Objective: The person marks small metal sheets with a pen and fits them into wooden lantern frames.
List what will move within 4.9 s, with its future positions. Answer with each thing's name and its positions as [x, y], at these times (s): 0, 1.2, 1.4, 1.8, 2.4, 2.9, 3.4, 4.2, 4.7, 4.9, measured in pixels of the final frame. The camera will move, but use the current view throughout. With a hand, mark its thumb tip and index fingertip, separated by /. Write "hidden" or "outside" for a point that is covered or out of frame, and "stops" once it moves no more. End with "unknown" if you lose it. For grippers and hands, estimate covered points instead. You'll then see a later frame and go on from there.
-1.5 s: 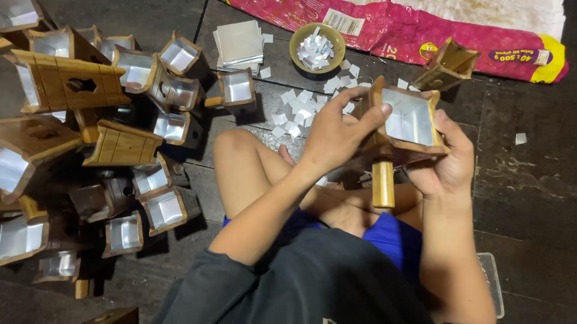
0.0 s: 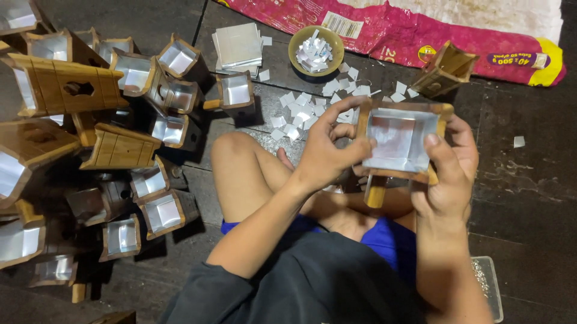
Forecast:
wooden lantern frame with handle: [399, 144] [352, 123] [348, 119] [338, 123] [345, 135] [342, 133] [344, 135] [341, 138] stops
folded metal sheet liner: [398, 140] [360, 103] [352, 94] [339, 95] [348, 108] [346, 112] stops
blue pencil: hidden [361, 160] [375, 156] [405, 147] [460, 131] [446, 133] [479, 164] [426, 109] [415, 110] [415, 111]
left hand: [369, 148]/[364, 99] [348, 150]/[352, 81] [341, 136]/[340, 79] [323, 131]/[333, 81] [319, 141]/[344, 95] [320, 147]/[342, 99] stops
right hand: [436, 143]/[440, 115] [443, 89]/[428, 105] [383, 179]/[395, 169] [382, 186]/[382, 180] [448, 135]/[463, 119] [427, 143]/[449, 95] [488, 181]/[465, 143] [396, 115]/[403, 104] [376, 119]/[381, 109] [376, 119]/[380, 110]

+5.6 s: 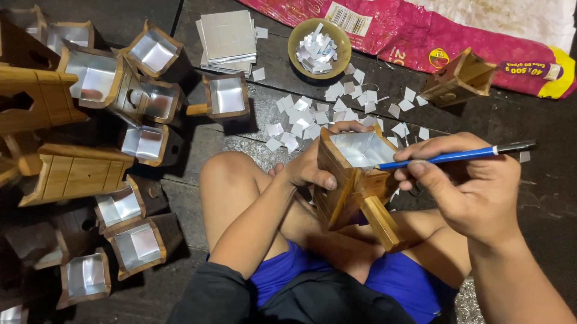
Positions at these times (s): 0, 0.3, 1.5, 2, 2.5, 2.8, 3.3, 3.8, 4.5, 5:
wooden lantern frame with handle: [355, 176] [358, 177] [401, 151] [401, 157] [392, 154] [388, 150] [386, 146] [385, 145] [391, 149] [392, 155]
folded metal sheet liner: [362, 149] [364, 150] [408, 132] [413, 120] [393, 123] [393, 124] [391, 124] [389, 124] [399, 129] [398, 130]
blue pencil: [453, 157] [474, 154] [495, 166] [502, 137] [508, 172] [495, 167] [492, 172] [458, 176] [483, 166] [526, 157]
left hand: [333, 188]/[361, 128] [333, 189]/[362, 129] [384, 193]/[367, 110] [383, 178]/[367, 112] [391, 182]/[359, 110] [391, 184]/[358, 113] [389, 183]/[355, 115] [386, 180]/[352, 115] [394, 190]/[363, 118] [395, 190]/[361, 115]
right hand: [418, 169]/[424, 158] [436, 166]/[441, 157] [487, 157]/[479, 140] [493, 129]/[483, 113] [498, 171]/[524, 165] [471, 161]/[499, 154] [456, 156]/[477, 155] [420, 164]/[434, 161] [449, 163]/[465, 153] [512, 147]/[533, 142]

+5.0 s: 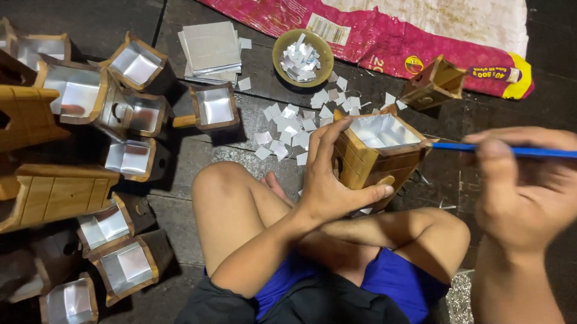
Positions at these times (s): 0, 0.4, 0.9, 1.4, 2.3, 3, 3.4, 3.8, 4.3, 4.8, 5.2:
wooden lantern frame with handle: [380, 157] [365, 144] [356, 165] [350, 178] [341, 193] [310, 193] [309, 195] [349, 170] [338, 166] [328, 167] [325, 166]
folded metal sheet liner: [384, 131] [380, 127] [370, 130] [358, 142] [350, 167] [315, 147] [313, 168] [354, 166] [340, 164] [328, 163] [325, 163]
blue pencil: [505, 150] [529, 169] [533, 187] [521, 212] [488, 202] [427, 211] [462, 173] [399, 192] [354, 205] stops
left hand: [385, 190]/[348, 119] [381, 176]/[317, 120] [336, 171]/[350, 112] [313, 172]/[348, 138] [307, 149]/[366, 136] [307, 129]/[372, 139] [293, 121]/[339, 134] [334, 195]/[337, 131] [332, 187]/[332, 136] [317, 152]/[304, 143] [305, 150]/[295, 147]
right hand: [492, 141]/[510, 136] [543, 192]/[552, 167] [550, 187]/[556, 180] [547, 224]/[554, 207] [478, 196]/[477, 191] [428, 227]/[440, 200] [462, 167]/[464, 167] [343, 204]/[351, 190] [355, 167]/[353, 160] [346, 166]/[353, 156] [346, 164]/[350, 159]

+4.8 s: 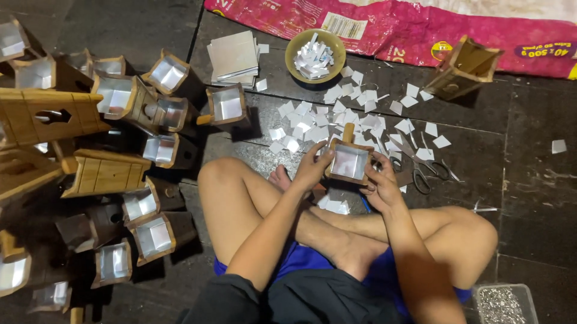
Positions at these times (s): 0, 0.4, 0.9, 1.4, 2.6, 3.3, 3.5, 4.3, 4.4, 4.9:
folded metal sheet liner: [348, 162] [347, 162] [346, 163] [348, 164] [359, 166] [357, 166] stops
left hand: [334, 151]/[326, 142] [326, 149]/[321, 147] [324, 154]/[322, 147] [338, 161]/[337, 139] [344, 168]/[337, 167] [345, 164]/[340, 162] [343, 166]/[341, 162] [345, 164]/[342, 162] [344, 165]/[341, 163] [346, 171]/[340, 160]
right hand: [366, 164]/[375, 155] [367, 163]/[372, 158] [360, 163]/[374, 148] [354, 168]/[366, 171] [370, 173]/[378, 155] [372, 171]/[391, 151] [372, 170]/[389, 152] [366, 167]/[367, 154] [367, 165]/[367, 155] [368, 167]/[378, 149]

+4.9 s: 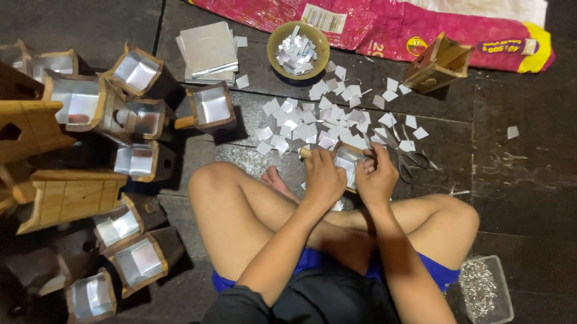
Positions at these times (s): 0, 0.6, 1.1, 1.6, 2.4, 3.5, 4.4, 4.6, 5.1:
wooden lantern frame with handle: [348, 166] [353, 164] [352, 163] [352, 161] [352, 161] [342, 160] [333, 165] stops
folded metal sheet liner: [347, 165] [352, 164] [352, 163] [353, 161] [352, 159] [342, 158] [334, 163] [334, 160] [334, 158]
left hand: [339, 169]/[331, 158] [344, 155]/[349, 149] [334, 154]/[331, 149] [340, 157]/[342, 143] [342, 161]/[335, 161] [330, 144]/[329, 146] [328, 148]/[328, 149] stops
right hand: [361, 163]/[371, 145] [363, 159]/[368, 143] [359, 170]/[382, 152] [358, 180]/[353, 179] [363, 159]/[369, 159] [350, 159]/[355, 150] [343, 153]/[345, 147] [336, 156]/[340, 148] [337, 151]/[335, 150]

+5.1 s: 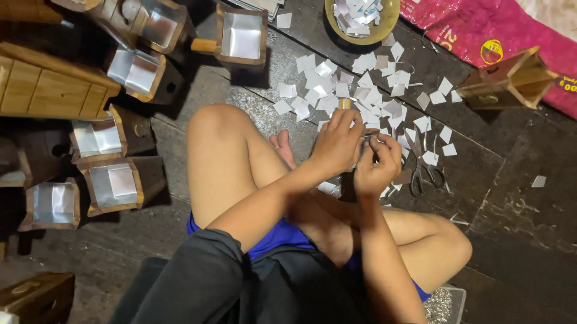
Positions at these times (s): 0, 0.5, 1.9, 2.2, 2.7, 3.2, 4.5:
wooden lantern frame with handle: [357, 153] [359, 154] [364, 160] [362, 159] [360, 154] [358, 155] [396, 203]
folded metal sheet liner: [362, 148] [361, 149] [368, 154] [366, 156] [367, 146] [365, 150] [466, 273]
left hand: [360, 136]/[358, 133] [359, 133]/[357, 130] [369, 154]/[373, 133] [353, 177]/[368, 155] [363, 161]/[353, 159] [370, 173]/[358, 162] outside/[519, 285]
right hand: [370, 141]/[368, 139] [365, 143]/[366, 139] [376, 155]/[380, 158] [375, 158]/[379, 160] [378, 148]/[378, 153] [385, 144]/[385, 152] [502, 244]/[495, 234]

